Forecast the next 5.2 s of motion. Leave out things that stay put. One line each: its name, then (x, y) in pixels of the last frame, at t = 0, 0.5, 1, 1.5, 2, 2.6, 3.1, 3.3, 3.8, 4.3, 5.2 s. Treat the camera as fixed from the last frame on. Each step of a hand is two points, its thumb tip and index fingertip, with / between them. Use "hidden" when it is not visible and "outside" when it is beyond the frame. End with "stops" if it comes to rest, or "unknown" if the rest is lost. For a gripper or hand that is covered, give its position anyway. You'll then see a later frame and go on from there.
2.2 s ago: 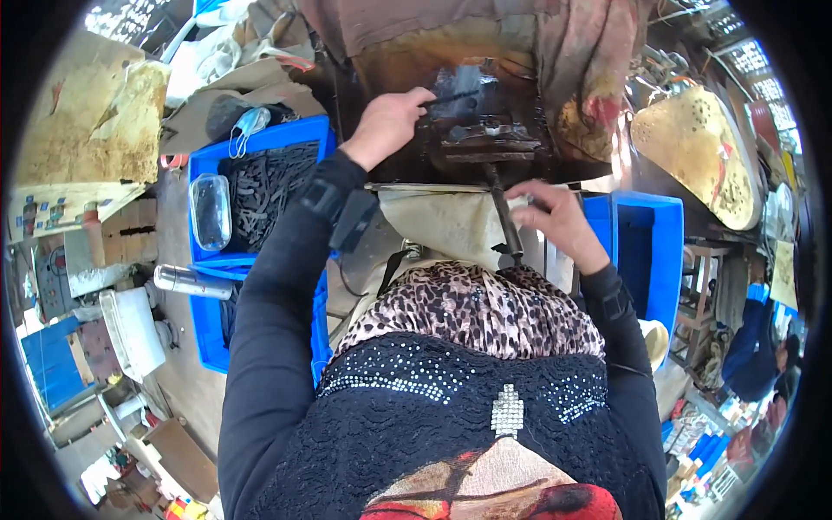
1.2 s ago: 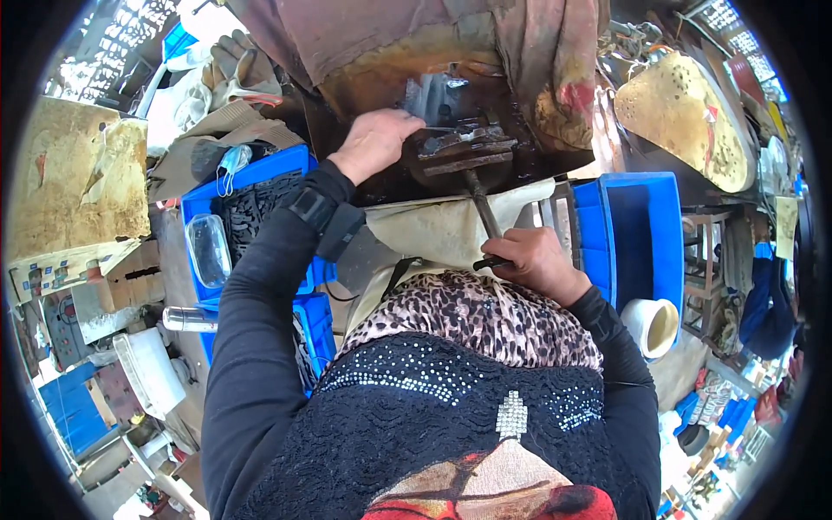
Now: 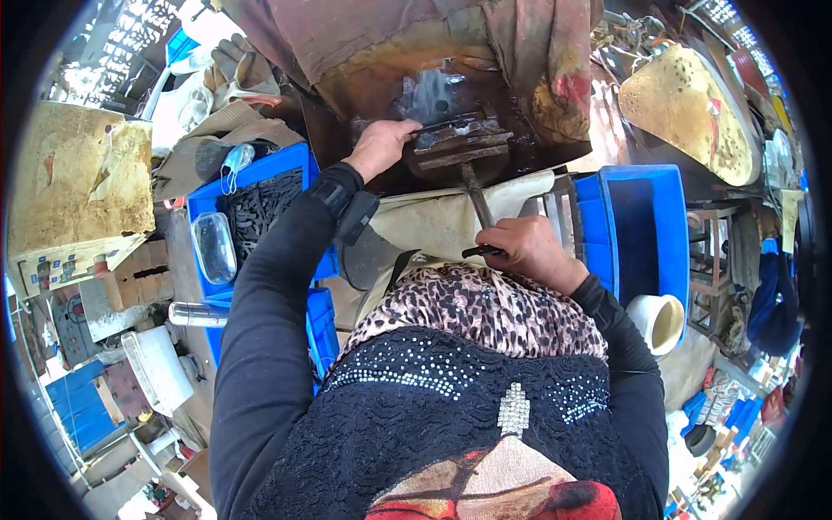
hinged metal clamp plate with lever handle: (464, 155) (460, 154) (438, 107) (459, 68) (449, 92) stops
dark flat metal blade blank: (485, 251) (485, 252) (501, 17) outside (554, 50) (533, 115) (521, 111) (520, 113) (512, 118) (491, 119) (483, 80)
dark flat metal blade blank: hidden hidden hidden hidden hidden hidden hidden hidden (285, 330) (242, 271) (387, 120)
left hand: (407, 136)/(418, 127) (400, 141)/(413, 134) (245, 193)/(230, 176) (286, 240)/(282, 225) (273, 249)/(271, 241) (278, 327)/(272, 318) (303, 326)/(300, 324) (306, 316)/(303, 318) (298, 325)/(296, 326) (241, 266)/(243, 252) (378, 160)/(384, 126)
right hand: (493, 258)/(489, 246) (495, 260)/(492, 246) (497, 36)/(497, 21) outside (544, 52)/(550, 46) (528, 118)/(532, 112) (519, 117)/(522, 110) (515, 116)/(520, 111) (509, 121)/(513, 115) (488, 123)/(492, 118) (484, 91)/(491, 96)

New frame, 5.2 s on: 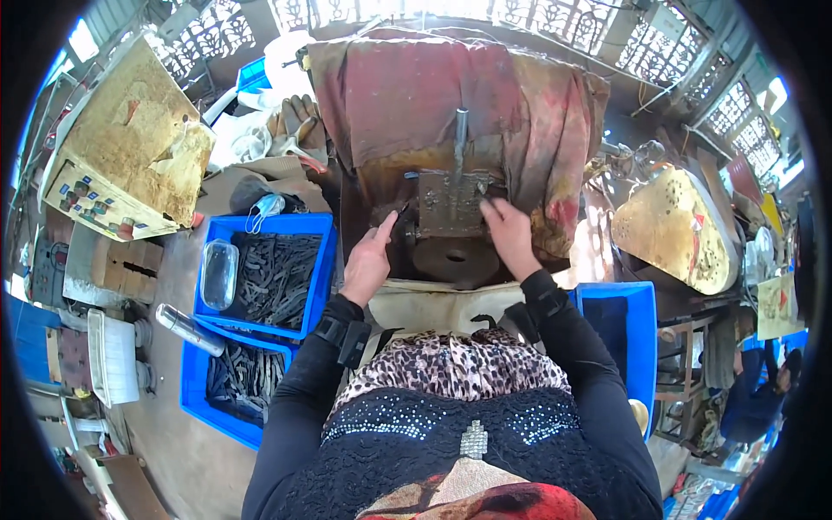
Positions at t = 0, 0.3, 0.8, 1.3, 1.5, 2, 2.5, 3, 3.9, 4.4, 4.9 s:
dark flat metal blade blank: (485, 198) (494, 108) (450, 98) (444, 101) stops
dark flat metal blade blank: (398, 216) (397, 222) (400, 231) stops
left hand: (382, 248)/(394, 220) (382, 251)/(396, 239) (389, 252)/(397, 247) (389, 252)/(397, 247) unknown
right hand: (483, 207)/(488, 212) (488, 117)/(494, 114) (451, 106)/(458, 104) (455, 110)/(459, 111) (456, 111)/(460, 111) (454, 111)/(462, 117) stops

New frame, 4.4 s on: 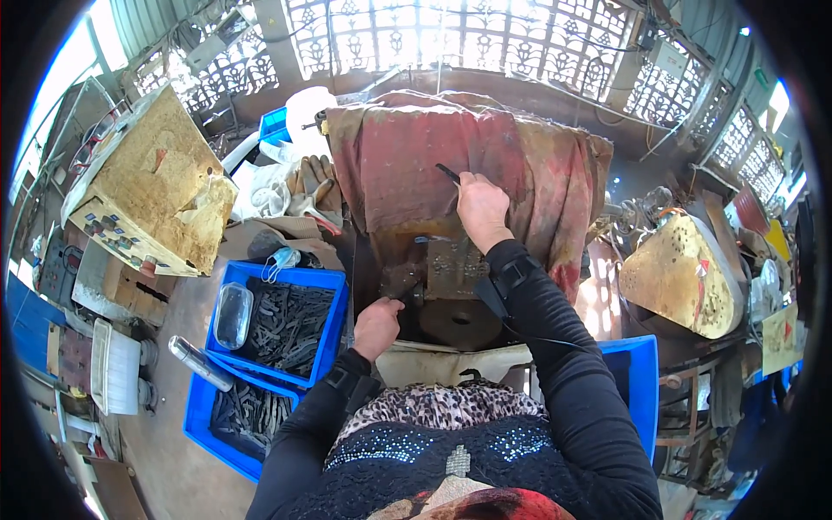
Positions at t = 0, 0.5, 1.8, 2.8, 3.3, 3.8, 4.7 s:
hinged metal clamp plate with lever handle: (459, 264) (459, 264) (455, 266) (468, 324) (465, 327) stops
dark flat metal blade blank: (451, 174) (453, 176) (456, 165) (457, 395) (512, 320) (484, 297) (457, 389)
dark flat metal blade blank: (406, 294) (407, 292) (409, 294) (422, 279) (438, 275) (449, 313) (449, 288)
left hand: (393, 314)/(401, 310) (394, 313)/(402, 307) (396, 315)/(404, 309) (417, 295)/(418, 293) (418, 296)/(411, 300) (443, 320)/(445, 315) (419, 290)/(436, 285)
right hand: (462, 186)/(467, 187) (463, 184)/(472, 186) (465, 175)/(474, 179) (467, 399)/(465, 388) (501, 322)/(496, 318) (476, 295)/(475, 287) (453, 401)/(458, 383)

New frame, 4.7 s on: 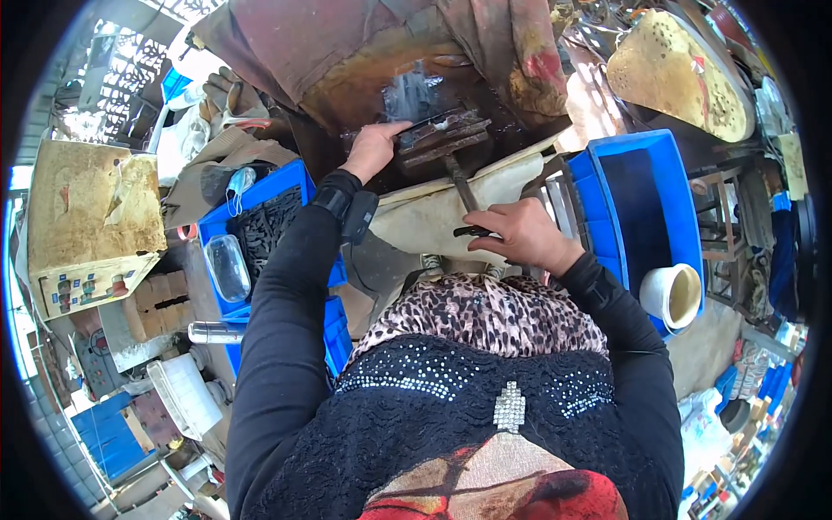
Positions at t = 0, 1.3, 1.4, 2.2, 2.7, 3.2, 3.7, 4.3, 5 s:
hinged metal clamp plate with lever handle: (446, 149) (444, 78) (445, 77) (433, 79) stops
dark flat metal blade blank: (476, 231) outside outside (485, 16) (518, 92) (509, 107) (489, 99) (479, 97) (485, 90)
dark flat metal blade blank: hidden hidden hidden hidden hidden (248, 313) (371, 122) (359, 137) (362, 139)
left hand: (391, 138)/(408, 125) (274, 299)/(268, 291) (277, 303)/(271, 295) (316, 331)/(317, 330) (308, 346)/(306, 347) (254, 311)/(249, 305) (365, 165)/(368, 133) (359, 160)/(364, 153) (359, 160)/(364, 153)
right hand: (477, 249)/(474, 223) outside outside (504, 39)/(482, 27) (509, 112)/(505, 111) (510, 114)/(496, 107) (499, 120)/(493, 115) stops

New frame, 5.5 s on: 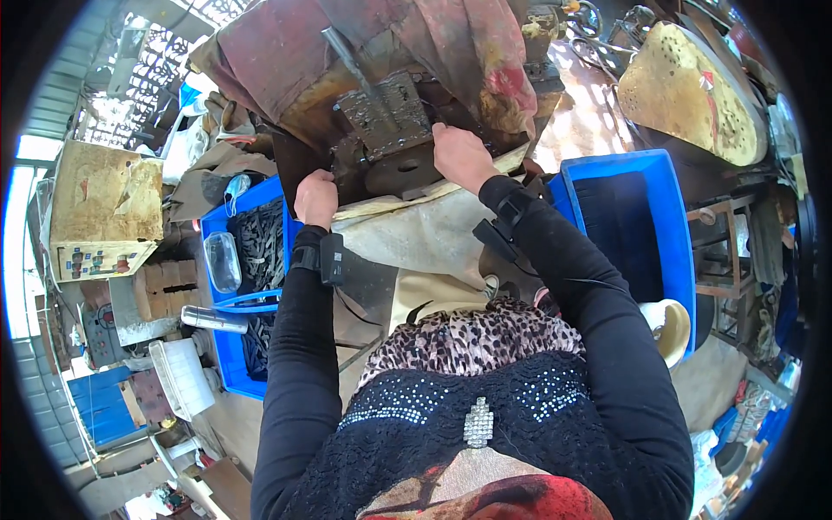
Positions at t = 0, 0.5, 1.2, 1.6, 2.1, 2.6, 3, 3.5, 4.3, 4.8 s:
dark flat metal blade blank: (433, 121) (435, 120) (433, 122) (434, 121) (433, 122) (434, 120) (435, 123) (452, 136) (477, 138) (479, 139)
dark flat metal blade blank: (329, 166) (331, 168) (329, 170) (329, 169) (330, 169) (331, 167) (333, 169) (351, 160) (349, 172) (349, 172)
left hand: (324, 184)/(331, 178) (325, 185)/(332, 179) (325, 187)/(331, 182) (324, 186)/(331, 181) (325, 185)/(332, 180) (325, 186)/(332, 180) (327, 186)/(334, 181) (345, 185)/(352, 178) (344, 193)/(355, 184) (345, 193)/(356, 185)
right hand: (443, 146)/(443, 140) (444, 146)/(445, 142) (443, 147)/(443, 141) (441, 147)/(443, 143) (442, 147)/(443, 143) (443, 146)/(443, 143) (446, 147)/(447, 143) (462, 149)/(468, 143) (480, 144)/(486, 138) (480, 145)/(486, 138)

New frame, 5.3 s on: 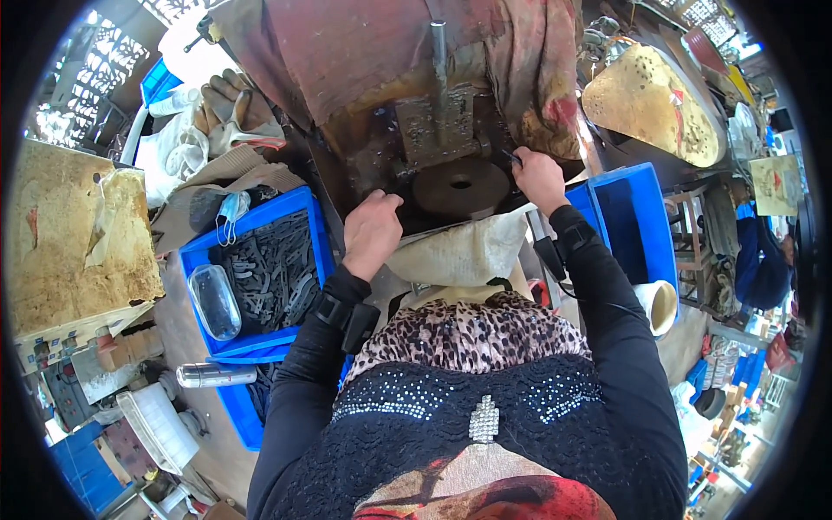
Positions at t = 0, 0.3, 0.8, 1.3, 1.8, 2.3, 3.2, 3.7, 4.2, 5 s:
hinged metal clamp plate with lever handle: (438, 122) (438, 122) (442, 127) (442, 124) (444, 128) (445, 129) (447, 129) (451, 131) (451, 128) (483, 163)
dark flat metal blade blank: (512, 157) (532, 131) (427, 19) (414, 19) (414, 20) (413, 20) (410, 18) (426, 21) (424, 11) (513, 216)
dark flat metal blade blank: (392, 186) (394, 186) (395, 188) (394, 194) (389, 193) (386, 192) (385, 189) (385, 181) (392, 182) (390, 127)
right hand: (515, 163)/(518, 157) (519, 135)/(528, 138) (416, 30)/(433, 20) (413, 28)/(428, 27) (417, 29)/(430, 30) (415, 28)/(428, 27) (414, 27)/(426, 26) (424, 30)/(433, 27) (421, 21)/(431, 19) (512, 220)/(513, 206)

